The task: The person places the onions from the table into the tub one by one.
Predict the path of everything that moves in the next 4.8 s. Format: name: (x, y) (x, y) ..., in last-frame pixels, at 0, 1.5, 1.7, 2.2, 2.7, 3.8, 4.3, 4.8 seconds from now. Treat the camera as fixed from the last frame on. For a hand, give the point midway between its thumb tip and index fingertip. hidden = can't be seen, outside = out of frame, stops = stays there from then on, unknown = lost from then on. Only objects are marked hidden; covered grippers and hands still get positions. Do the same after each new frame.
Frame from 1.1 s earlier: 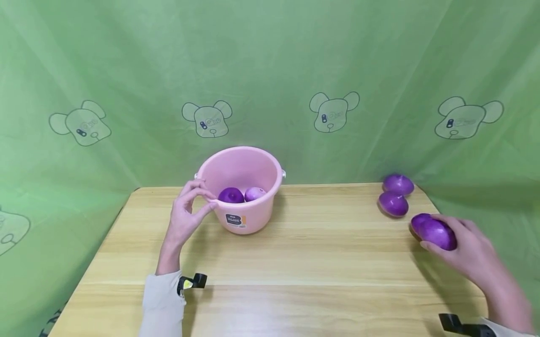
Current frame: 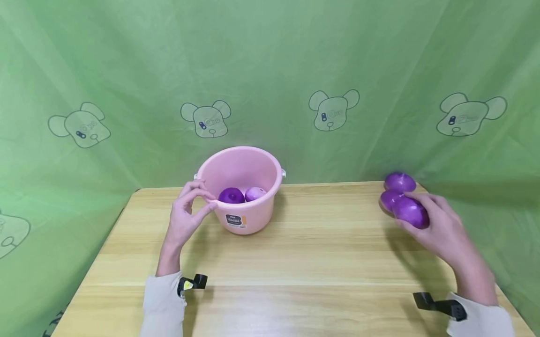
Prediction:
purple onion: (411, 212) (391, 201) (390, 201) (384, 198) (376, 195) (359, 191) (351, 190) (344, 187)
right hand: (413, 207) (394, 197) (393, 197) (387, 194) (379, 191) (361, 188) (354, 187) (348, 184)

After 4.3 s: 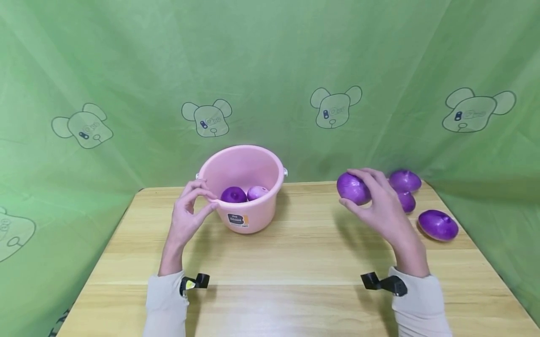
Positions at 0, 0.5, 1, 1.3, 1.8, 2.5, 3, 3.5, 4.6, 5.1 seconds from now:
purple onion: (354, 188) (347, 185) (340, 184) (337, 184) (331, 183) (323, 182) (316, 181) (310, 181) (291, 178) (282, 177)
right hand: (356, 186) (350, 183) (344, 182) (341, 182) (335, 181) (327, 181) (321, 181) (314, 180) (295, 178) (287, 177)

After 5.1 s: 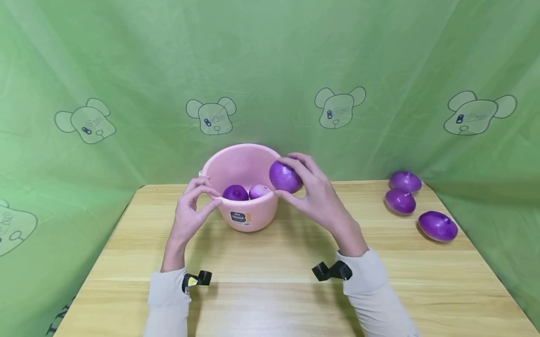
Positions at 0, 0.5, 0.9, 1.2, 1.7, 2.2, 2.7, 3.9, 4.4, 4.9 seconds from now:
purple onion: (286, 176) (273, 173) (264, 173) (258, 172) (257, 173) (253, 176) (261, 194) stops
right hand: (291, 176) (280, 173) (271, 173) (266, 172) (265, 173) (261, 175) (268, 175) (310, 187) (334, 178) (373, 172)

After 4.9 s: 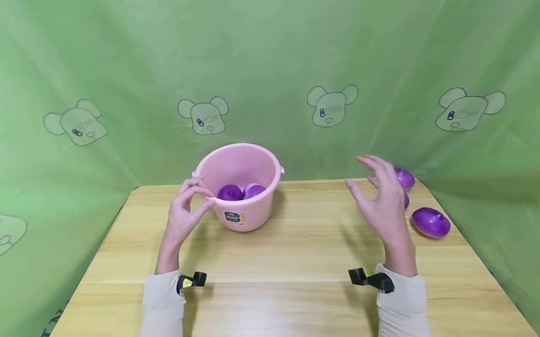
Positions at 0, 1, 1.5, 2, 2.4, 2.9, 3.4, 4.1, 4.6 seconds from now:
right hand: (365, 170) (393, 171) (402, 173) (405, 176) (405, 177) (407, 178) (410, 181) (411, 186) (413, 189)

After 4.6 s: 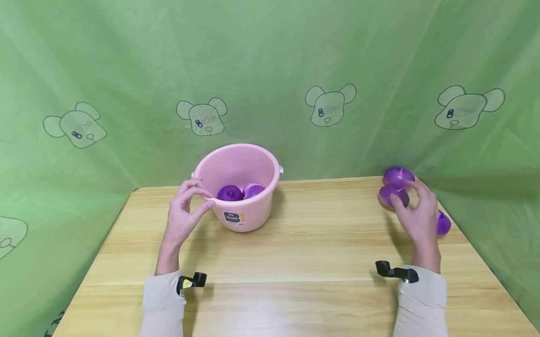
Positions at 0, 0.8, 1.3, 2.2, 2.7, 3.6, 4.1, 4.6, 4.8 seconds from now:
purple onion: (442, 223) (442, 223) (428, 219) (426, 219) (427, 218) (429, 209) (428, 205) (428, 201) (427, 200)
right hand: (412, 187) (441, 196) (435, 211) (431, 211) (433, 211) (435, 201) unknown

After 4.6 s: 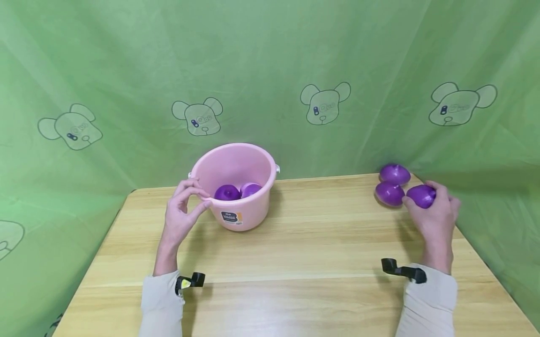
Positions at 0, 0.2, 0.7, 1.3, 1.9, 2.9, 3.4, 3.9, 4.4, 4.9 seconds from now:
purple onion: (421, 197) (420, 196) (415, 193) (409, 190) (402, 187) (388, 184) (383, 183) (374, 182) (369, 181) (360, 181)
right hand: (428, 190) (427, 189) (422, 186) (416, 183) (409, 180) (395, 177) (390, 177) (381, 175) (375, 176) (366, 175)

